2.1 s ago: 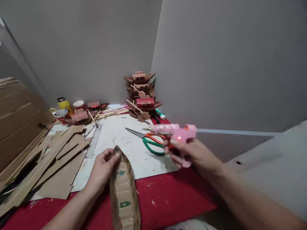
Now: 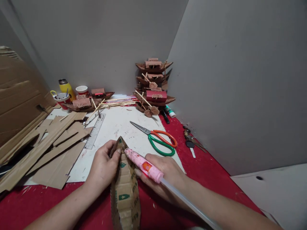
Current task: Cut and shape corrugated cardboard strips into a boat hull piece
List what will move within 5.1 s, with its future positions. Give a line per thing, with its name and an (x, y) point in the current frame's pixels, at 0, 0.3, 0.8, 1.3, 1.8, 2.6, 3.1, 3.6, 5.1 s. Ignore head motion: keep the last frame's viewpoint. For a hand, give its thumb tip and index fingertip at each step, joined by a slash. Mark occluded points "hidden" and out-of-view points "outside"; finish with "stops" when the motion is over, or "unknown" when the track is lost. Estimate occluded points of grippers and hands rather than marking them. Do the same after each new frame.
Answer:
cardboard boat hull: (125, 185) (122, 182) (125, 184) (136, 193) (137, 192) (142, 194) (144, 195) (148, 196) (146, 199)
pink hot glue gun: (147, 167) (157, 162) (171, 128) (182, 138) stops
left hand: (122, 149)/(125, 145) (119, 146)/(120, 144) (121, 147)/(119, 145) (131, 154)/(129, 148) (126, 149)/(125, 145) (127, 151)/(125, 143) (128, 150)/(128, 146) (131, 147)/(127, 142) (135, 150)/(136, 146)
right hand: (137, 170)/(146, 171) (145, 166)/(148, 168) (172, 133)/(177, 132) (135, 157)/(132, 153) (138, 155)/(132, 158) (141, 156)/(131, 151) (137, 152)/(132, 145) (141, 151)/(138, 153) (143, 157)/(136, 152)

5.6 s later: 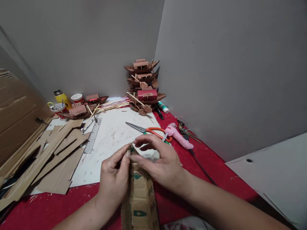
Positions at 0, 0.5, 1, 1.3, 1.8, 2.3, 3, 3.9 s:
cardboard boat hull: (139, 197) (138, 194) (140, 192) (142, 192) (144, 191) (146, 188) (147, 187) (146, 191)
left hand: (130, 154)/(134, 145) (129, 153)/(130, 142) (130, 150)/(132, 145) (131, 152)/(133, 148) (131, 152)/(131, 144) (131, 149)/(134, 144) (132, 148)/(134, 144) (135, 150)/(137, 145)
right hand: (134, 156)/(136, 142) (142, 141)/(140, 151) (137, 150)/(132, 149) (139, 149)/(133, 150) (139, 149)/(133, 150) (141, 148)/(135, 149) (141, 147)/(135, 146) (138, 148)/(134, 147)

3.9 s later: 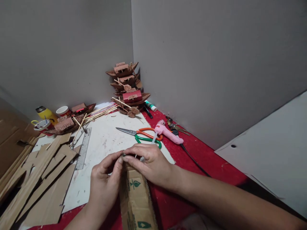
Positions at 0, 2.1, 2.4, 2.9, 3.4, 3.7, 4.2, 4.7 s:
cardboard boat hull: (138, 204) (111, 199) (111, 198) (112, 198) (112, 197) (126, 189) (123, 178) (124, 176)
pink hot glue gun: (166, 131) (154, 155) (135, 163) (134, 162) (151, 134) (157, 131) (166, 132) (166, 132)
left hand: (123, 160)/(125, 154) (103, 154)/(106, 152) (103, 156)/(106, 151) (103, 156)/(106, 151) (98, 152)/(99, 146) (100, 153)/(100, 144) (97, 156)/(95, 148) (91, 183)/(79, 161)
right hand: (125, 158)/(122, 157) (138, 165)/(128, 153) (123, 173)/(126, 168) (124, 170)/(134, 170) (145, 141)/(151, 141) (158, 133)/(161, 128) (141, 177)/(127, 160) (140, 164)/(122, 155)

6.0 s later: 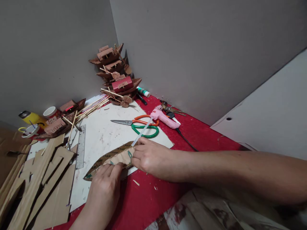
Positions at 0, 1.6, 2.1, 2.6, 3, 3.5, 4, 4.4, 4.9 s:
cardboard boat hull: (115, 161) (103, 188) (105, 189) (95, 183) stops
pink hot glue gun: (162, 116) hidden (165, 114) (154, 122) (151, 117) (142, 119) (141, 122) (141, 122) hidden
wide creased cardboard strip: (38, 176) (38, 176) (38, 176) (38, 176) (39, 172) (21, 186) (21, 189) (49, 172) (117, 149)
left hand: (114, 173)/(123, 166) (106, 160)/(110, 158) (104, 157)/(106, 156) (50, 169)/(54, 162) (38, 181)/(35, 178) (19, 190)/(10, 184) (17, 197)/(8, 189) (45, 196)/(32, 177) (105, 185)/(101, 164)

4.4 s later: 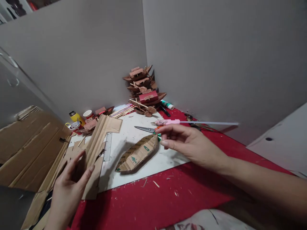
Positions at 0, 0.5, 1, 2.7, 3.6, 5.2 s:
pink hot glue gun: (170, 123) hidden hidden (165, 124) (181, 125) (181, 125)
green and orange scissors: (153, 131) (153, 131) (153, 131) (153, 131) (153, 131) (170, 111)
wide creased cardboard strip: (93, 152) (153, 140) (165, 122) (110, 151) (121, 155) (122, 153)
left hand: (91, 166)/(83, 152) (136, 168)/(131, 154) (117, 161)/(118, 167) (118, 160)/(118, 160) (128, 166)/(128, 168) (131, 166)/(130, 167)
right hand: (159, 142)/(157, 134) (150, 139)/(151, 148) (168, 117)/(171, 125) (170, 128)/(164, 123) (206, 129)/(201, 125) (173, 120)/(178, 120)

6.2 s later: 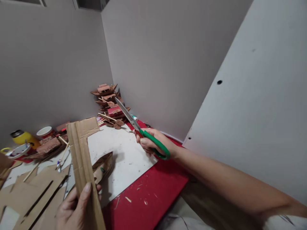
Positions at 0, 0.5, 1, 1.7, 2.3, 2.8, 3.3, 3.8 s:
green and orange scissors: (141, 132) (119, 167) (128, 165) (140, 209) outside hidden hidden (105, 216)
wide creased cardboard strip: (81, 178) (75, 180) (78, 198) outside hidden hidden hidden outside
right hand: (139, 141)/(140, 141) (125, 184)/(123, 175) (135, 181)/(127, 173) outside/(143, 212) outside unknown

